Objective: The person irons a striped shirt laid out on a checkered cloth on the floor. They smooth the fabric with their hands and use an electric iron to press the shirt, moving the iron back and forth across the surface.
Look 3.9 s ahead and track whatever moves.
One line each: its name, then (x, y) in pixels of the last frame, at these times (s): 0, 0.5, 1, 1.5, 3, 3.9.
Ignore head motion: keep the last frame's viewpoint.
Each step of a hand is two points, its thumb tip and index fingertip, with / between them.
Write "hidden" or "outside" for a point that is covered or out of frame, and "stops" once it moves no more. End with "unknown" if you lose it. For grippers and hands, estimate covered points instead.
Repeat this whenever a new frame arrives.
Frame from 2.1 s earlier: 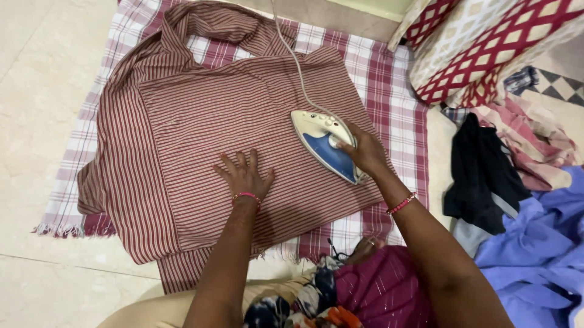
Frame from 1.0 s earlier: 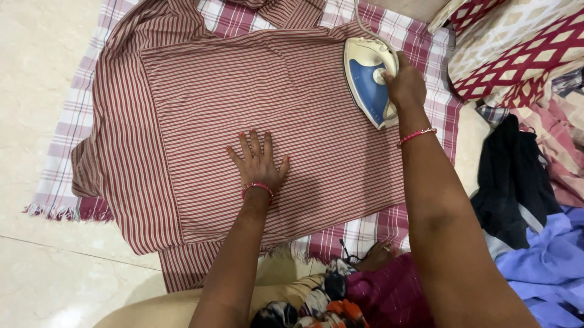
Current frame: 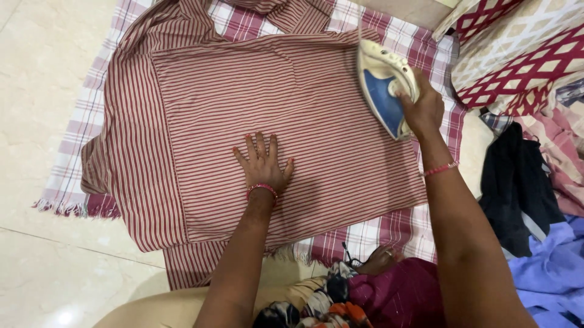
white and blue electric iron: (388, 89) (325, 129) (312, 95) (317, 83) (301, 122) (279, 131)
left hand: (291, 159)/(271, 136) (289, 158)/(269, 135) (288, 159)/(268, 137) (288, 159)/(269, 137) (274, 158)/(258, 133) (123, 195)/(111, 188)
right hand: (398, 95)/(413, 69) (338, 128)/(343, 99) (323, 91)/(331, 65) (326, 77)/(337, 51) (311, 119)/(319, 88) (292, 134)/(297, 106)

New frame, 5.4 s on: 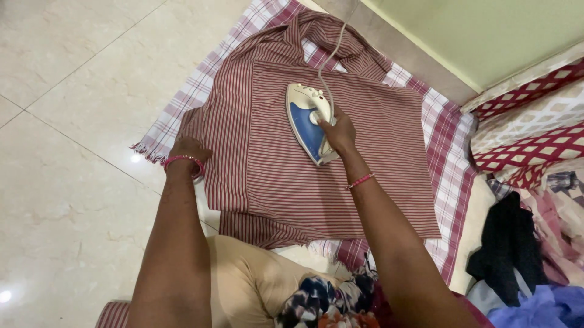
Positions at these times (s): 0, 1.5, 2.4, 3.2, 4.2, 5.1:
white and blue electric iron: (311, 121) (276, 116) (250, 130) (245, 147) (235, 168) (233, 153)
left hand: (211, 153)/(198, 156) (216, 152)/(186, 136) (204, 147)/(188, 147) (205, 139)/(175, 136) (211, 158)/(197, 152) (207, 155)/(198, 150)
right hand: (319, 121)/(326, 106) (281, 113)/(289, 102) (252, 132)/(261, 119) (245, 147)/(255, 131) (235, 170)/(245, 152) (235, 152)/(246, 133)

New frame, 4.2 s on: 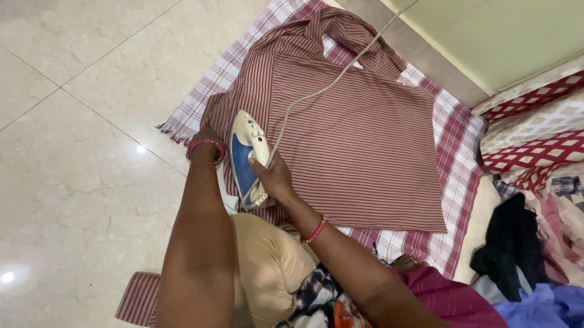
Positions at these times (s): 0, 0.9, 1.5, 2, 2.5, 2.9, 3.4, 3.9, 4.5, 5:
white and blue electric iron: (250, 159) (250, 144) (261, 110) (264, 93) (268, 92) (272, 93) (264, 104) (259, 90) (259, 103) (251, 129)
right hand: (250, 160)/(261, 144) (252, 143)/(263, 126) (260, 100)/(267, 95) (262, 81)/(271, 77) (266, 81)/(275, 79) (271, 84)/(282, 84) (265, 93)/(268, 91) (258, 78)/(261, 79) (259, 92)/(262, 95) (251, 124)/(258, 121)

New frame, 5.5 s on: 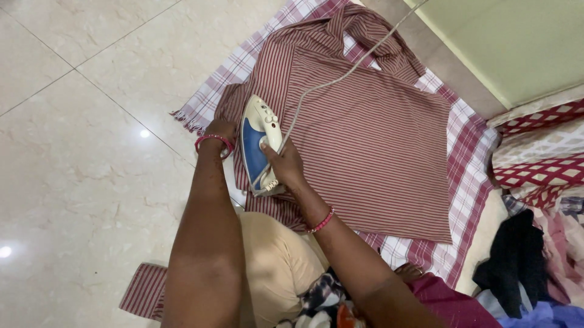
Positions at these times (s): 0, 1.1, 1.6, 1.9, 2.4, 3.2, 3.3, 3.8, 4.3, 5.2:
white and blue electric iron: (262, 145) (252, 142) (261, 128) (262, 143) (272, 126) (298, 92) (300, 98) (297, 114) (303, 169) (313, 177)
left hand: (231, 138)/(230, 133) (225, 124)/(220, 131) (233, 138)/(225, 138) (231, 143)/(223, 139) (230, 146)/(224, 141) (227, 142)/(223, 140) (226, 143)/(221, 138) (235, 135)/(220, 132) (256, 138)/(248, 109) (241, 152)/(242, 102)
right hand: (263, 145)/(269, 140) (252, 142)/(260, 139) (260, 125)/(271, 124) (262, 142)/(274, 138) (273, 122)/(284, 114) (300, 83)/(310, 83) (302, 89)/(311, 89) (304, 108)/(308, 106) (318, 183)/(315, 161) (335, 192)/(323, 169)

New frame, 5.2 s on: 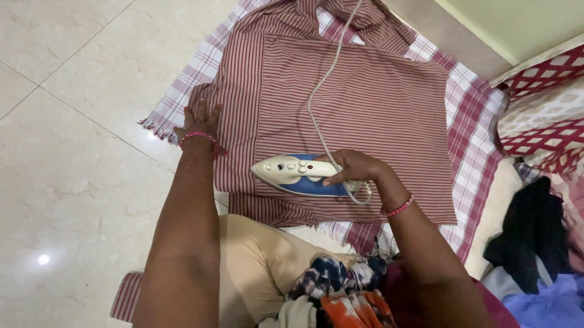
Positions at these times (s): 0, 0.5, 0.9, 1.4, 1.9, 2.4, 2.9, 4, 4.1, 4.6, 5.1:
white and blue electric iron: (301, 174) (293, 170) (298, 159) (293, 140) (289, 127) (286, 113) (286, 86) (304, 100) (306, 107) (306, 143) (302, 157)
left hand: (226, 157)/(218, 104) (226, 156)/(219, 104) (223, 159)/(217, 104) (218, 141)/(220, 108) (239, 156)/(243, 110) (241, 136)/(248, 111) (244, 133)/(247, 111) (245, 153)/(247, 109) (245, 154)/(246, 110) (245, 140)/(248, 109) (240, 124)/(246, 107)
right hand: (325, 187)/(311, 163) (313, 181)/(304, 156) (311, 165)/(313, 144) (296, 141)/(308, 126) (293, 133)/(306, 108) (287, 103)/(294, 92) (286, 73)/(294, 68) (306, 88)/(311, 86) (308, 91)/(312, 90) (313, 147)/(319, 124) (318, 164)/(319, 143)

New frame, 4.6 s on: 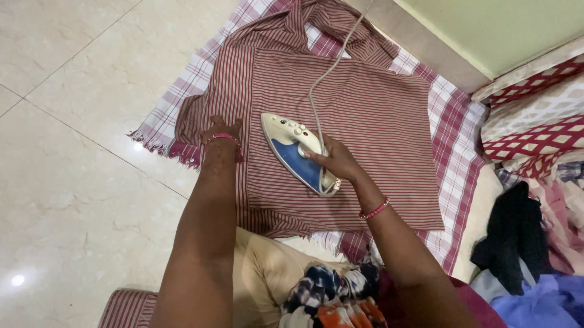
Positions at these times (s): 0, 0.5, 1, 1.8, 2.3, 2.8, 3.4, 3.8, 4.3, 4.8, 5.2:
white and blue electric iron: (297, 151) (294, 164) (291, 173) (321, 194) (339, 201) (312, 191) (317, 185) (307, 179) (300, 160) (317, 158) (298, 151)
left hand: (237, 149)/(239, 119) (231, 134)/(237, 117) (236, 138)/(230, 115) (240, 120)/(208, 112) (240, 165)/(238, 119) (241, 167)/(237, 125) (240, 168)/(239, 124) (242, 170)/(242, 126) (242, 169)/(244, 131) (241, 169)/(243, 132) (241, 174)/(241, 137)
right hand: (304, 154)/(309, 132) (310, 171)/(310, 150) (315, 177)/(300, 163) (348, 205)/(340, 188) (371, 216)/(366, 196) (335, 203)/(337, 183) (340, 196)/(341, 174) (329, 189)/(332, 168) (318, 168)/(325, 150) (332, 167)/(342, 154) (317, 157)/(322, 140)

